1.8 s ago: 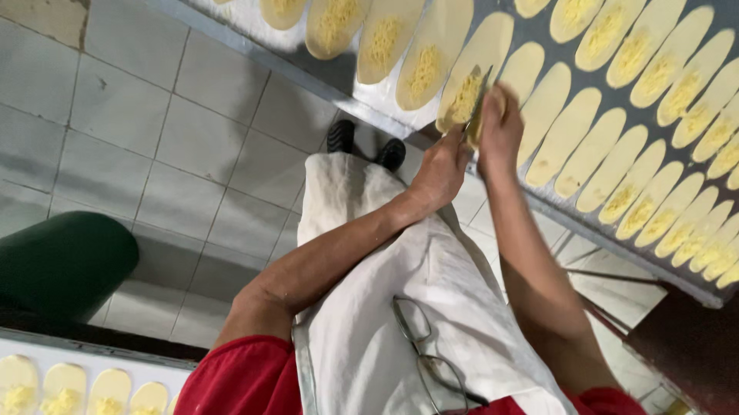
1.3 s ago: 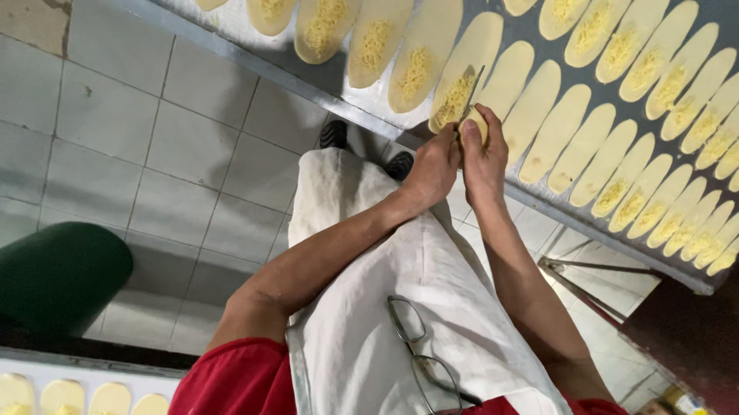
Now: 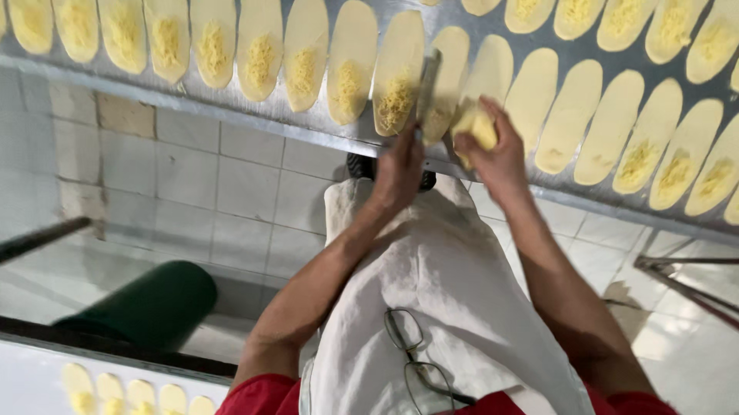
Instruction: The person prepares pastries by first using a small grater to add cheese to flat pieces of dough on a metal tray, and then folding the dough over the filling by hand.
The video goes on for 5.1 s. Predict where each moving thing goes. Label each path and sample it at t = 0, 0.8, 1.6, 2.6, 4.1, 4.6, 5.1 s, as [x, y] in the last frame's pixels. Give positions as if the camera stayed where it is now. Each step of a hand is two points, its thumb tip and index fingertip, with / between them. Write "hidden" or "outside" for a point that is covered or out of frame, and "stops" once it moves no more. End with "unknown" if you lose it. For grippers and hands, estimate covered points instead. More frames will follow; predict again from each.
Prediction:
small metal hand grater: [426, 90] [457, 108] [459, 108] [438, 91] [498, 120] [503, 127] [495, 119]
yellow cheese block: [475, 129] [483, 96] [480, 127] [502, 106] [520, 128] [522, 124] [509, 139]
left hand: [418, 141]/[417, 118] [453, 149]/[451, 130] [455, 157]/[453, 136] [426, 141]/[426, 123] [491, 167]/[488, 145] [494, 176]/[491, 154] [488, 165]/[484, 144]
right hand: [456, 139]/[480, 101] [470, 113]/[479, 86] [468, 125]/[477, 98] [517, 103]/[501, 81] [510, 138]/[522, 110] [515, 132]/[529, 106] [499, 134]/[515, 108]

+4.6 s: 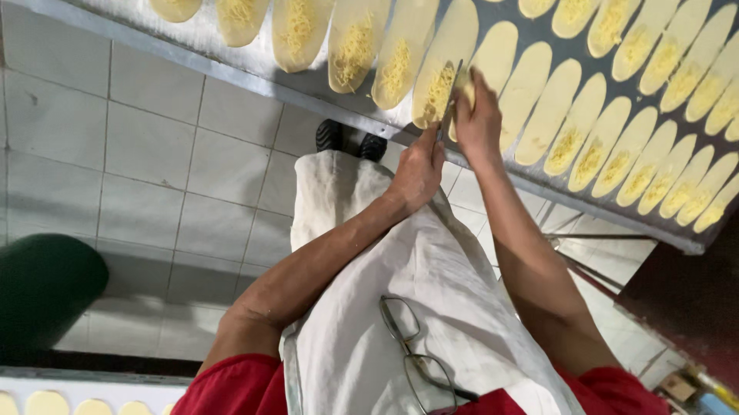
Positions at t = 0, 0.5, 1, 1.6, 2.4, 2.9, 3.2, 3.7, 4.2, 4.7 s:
small metal hand grater: [450, 95] [444, 85] [441, 64] [482, 86] [494, 103] [494, 97] [492, 98] [484, 96] [492, 86] [511, 112]
yellow cheese block: [466, 95] [453, 108] [459, 92] [505, 126] [507, 107] [498, 128] [498, 125] [508, 113] [532, 111] [519, 129]
left hand: [438, 145]/[435, 122] [433, 133]/[430, 111] [432, 108]/[427, 86] [465, 135]/[466, 109] [481, 148]/[480, 124] [482, 149]/[477, 129] [481, 148]/[479, 129] [470, 140]/[467, 121] [476, 135]/[468, 111] [499, 155]/[496, 136]
right hand: [460, 102]/[474, 77] [445, 102]/[462, 77] [457, 93]/[465, 68] [512, 126]/[508, 101] [503, 101]/[504, 90] [498, 107]/[499, 94] [499, 105]/[499, 95] [507, 108]/[512, 94] [536, 113]/[537, 88] [509, 121]/[527, 98]

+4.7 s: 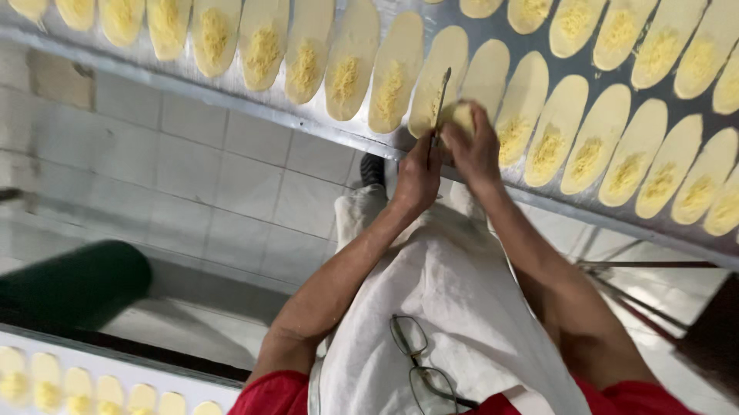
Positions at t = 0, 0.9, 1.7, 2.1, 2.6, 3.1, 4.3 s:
small metal hand grater: [441, 101] [457, 100] [459, 109] [451, 102] [465, 105] [486, 120] [499, 120]
yellow cheese block: [461, 121] [475, 119] [531, 104] [484, 114] [508, 137] [508, 133] [519, 128]
left hand: [434, 148]/[432, 129] [452, 154]/[447, 133] [448, 155]/[446, 135] [440, 147]/[439, 127] [455, 153]/[452, 134] [480, 162]/[477, 146] [493, 165]/[487, 148]
right hand: [444, 112]/[466, 88] [470, 109]/[480, 88] [535, 93]/[579, 82] [492, 106]/[503, 88] [500, 154]/[507, 120] [491, 135]/[504, 112] [513, 126]/[520, 108]

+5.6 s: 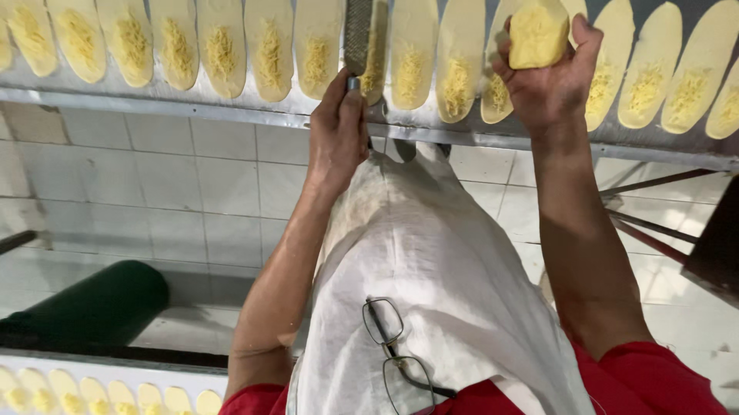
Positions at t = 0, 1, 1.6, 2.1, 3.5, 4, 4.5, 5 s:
small metal hand grater: [358, 37] [342, 30] outside outside hidden hidden hidden hidden
yellow cheese block: [538, 33] [366, 39] outside outside hidden hidden hidden hidden
left hand: [353, 94]/[355, 68] [343, 78]/[351, 66] outside outside outside outside outside outside
right hand: [583, 21]/[530, 16] [346, 31]/outside outside outside [108, 115]/[111, 102] outside outside outside

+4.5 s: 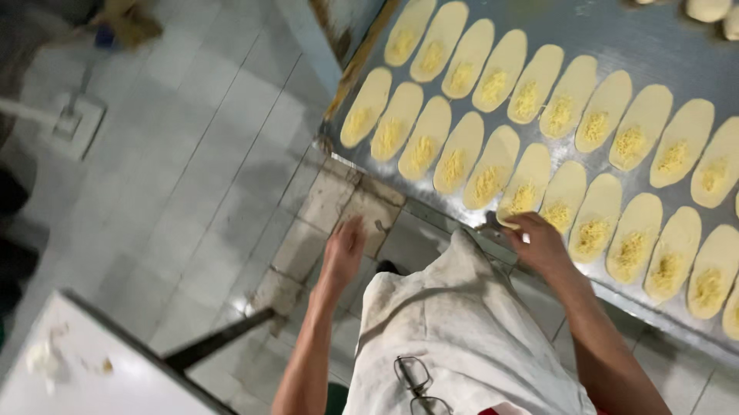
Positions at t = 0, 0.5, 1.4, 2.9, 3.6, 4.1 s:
dough piece with grated cheese: [409, 29] [409, 29] [402, 51] [383, 51] [377, 50] [375, 35]
dough piece with grated cheese: [439, 41] [439, 41] [439, 41] [439, 41] [439, 41] [414, 48]
left hand: [360, 234]/[358, 220] [387, 50]/[390, 30] [428, 22]/[426, 16] [367, 83]/[376, 69] [347, 100]/[363, 85] [421, 37]/[429, 16]
right hand: [506, 231]/[507, 220] [484, 145]/[490, 133] [420, 13]/[427, 0] [402, 88]/[402, 84] [445, 62]/[446, 52] [430, 26]/[438, 20]

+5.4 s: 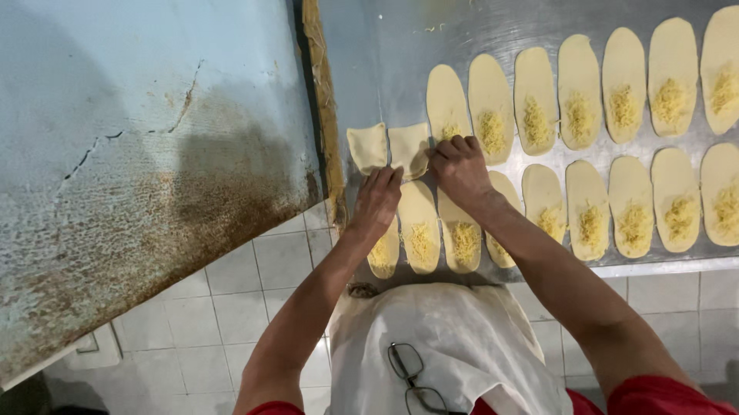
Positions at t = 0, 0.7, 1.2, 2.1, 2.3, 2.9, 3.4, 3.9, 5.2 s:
dough piece with grated cheese: [448, 106] [448, 106] [448, 106] [451, 109] [456, 114] [450, 145] [448, 147] [446, 148] [441, 153]
dough piece with grated cheese: [491, 108] [491, 108] [491, 108] [491, 108] [491, 108] [491, 108] [491, 108] [491, 108] [515, 95]
left hand: [391, 190]/[399, 168] [393, 209]/[403, 185] [387, 184]/[392, 161] [428, 88]/[430, 64] [424, 82]/[426, 69] [428, 194]/[439, 168] [422, 179]/[430, 157] [419, 173]/[426, 154] [466, 71]/[469, 58]
right hand: [433, 163]/[432, 155] [431, 196]/[426, 182] [428, 179]/[426, 159] unknown

